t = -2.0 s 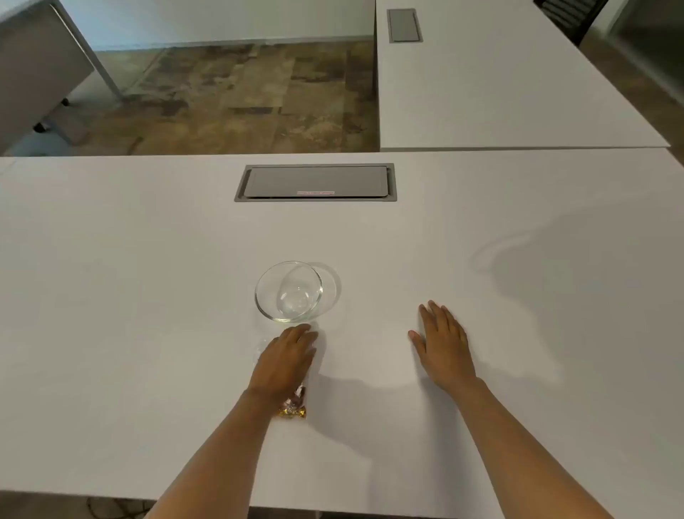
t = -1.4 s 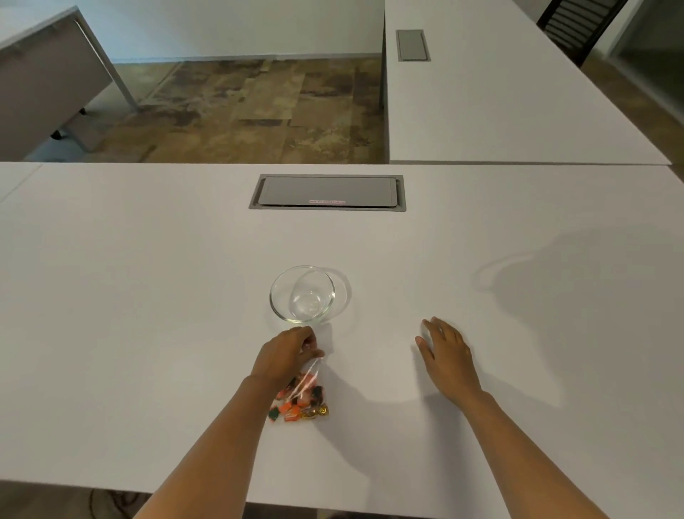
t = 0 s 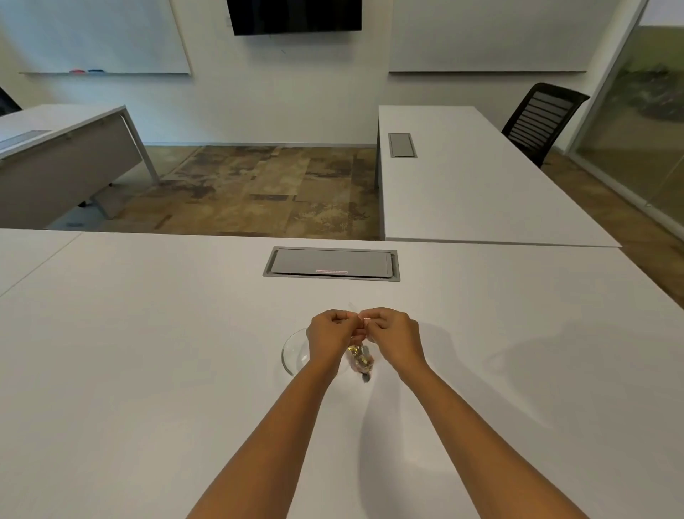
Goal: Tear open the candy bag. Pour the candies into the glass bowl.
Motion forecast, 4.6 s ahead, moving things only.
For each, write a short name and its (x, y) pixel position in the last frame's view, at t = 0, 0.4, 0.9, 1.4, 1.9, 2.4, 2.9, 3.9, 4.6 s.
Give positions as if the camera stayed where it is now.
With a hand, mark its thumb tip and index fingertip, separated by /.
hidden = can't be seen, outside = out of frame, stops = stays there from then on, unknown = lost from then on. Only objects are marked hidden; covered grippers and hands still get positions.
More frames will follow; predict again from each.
clear plastic candy bag: (361, 353) (361, 350) (362, 351) (361, 341) (360, 333) (364, 315) (349, 322) (324, 335) (309, 335)
colorful wrapped candies: (361, 361) (361, 357) (362, 357) (362, 344) (360, 336) (360, 318) (352, 333) (336, 339) (314, 350)
left hand: (356, 319)/(357, 320) (360, 322)/(360, 322) (355, 325)/(359, 329) (347, 321)/(347, 317) (355, 319)/(347, 308) (349, 298)/(354, 291) (321, 301)/(335, 296) (294, 334)/(294, 334) (290, 349)/(289, 346)
right hand: (369, 320)/(364, 315) (369, 323)/(362, 320) (366, 323)/(363, 320) (376, 322)/(373, 317) (379, 324)/(375, 316) (389, 312)/(390, 292) (383, 321)/(379, 323) (345, 309)/(340, 309) (317, 309)/(316, 304)

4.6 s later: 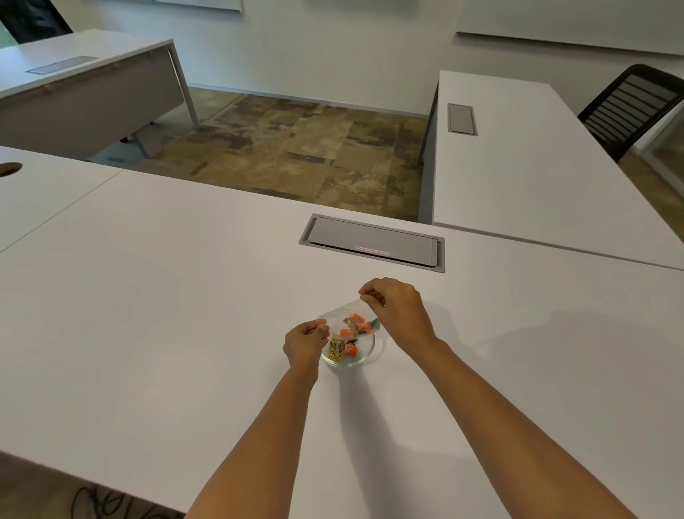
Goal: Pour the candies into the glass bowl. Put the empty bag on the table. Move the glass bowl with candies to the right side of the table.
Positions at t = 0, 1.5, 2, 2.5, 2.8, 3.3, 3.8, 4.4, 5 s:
clear plastic candy bag: (348, 321) (365, 341) (353, 406) (335, 419) stops
small glass bowl: (347, 341) (347, 341) (347, 341) (347, 341) (347, 341) (347, 341) (347, 341) (345, 338) (393, 318)
colorful wrapped candies: (349, 336) (342, 345) (342, 345) (342, 345) (342, 345) (342, 345) (342, 345) (341, 342) (388, 323)
left hand: (324, 329)/(322, 326) (333, 336)/(330, 319) (320, 409)/(327, 373) (301, 419)/(302, 391) (301, 419)/(303, 390) (302, 418)/(305, 395) (305, 368)/(303, 361) (319, 322)/(322, 321) (364, 303)/(365, 299)
right hand: (363, 295)/(362, 290) (396, 331)/(393, 332) (388, 397)/(384, 395) (367, 427)/(369, 411) (367, 428)/(374, 400) (367, 429)/(365, 409) (360, 386)/(376, 356) (334, 370)/(366, 328) (384, 349)/(412, 313)

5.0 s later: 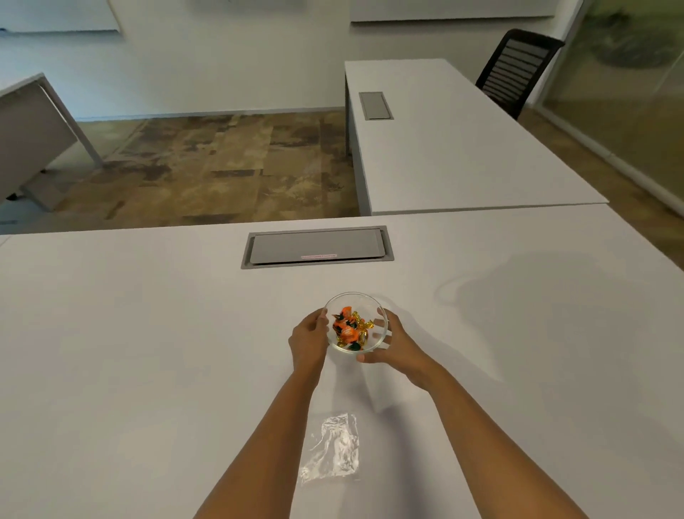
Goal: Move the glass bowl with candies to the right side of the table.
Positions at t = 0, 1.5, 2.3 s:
small glass bowl: (355, 322) (512, 276) (514, 276)
colorful wrapped candies: (352, 329) (499, 287) (500, 287)
left hand: (323, 316)/(324, 311) (477, 281)/(472, 277) (482, 280)/(476, 276)
right hand: (354, 357)/(374, 311) (516, 310)/(512, 274) (517, 310)/(515, 274)

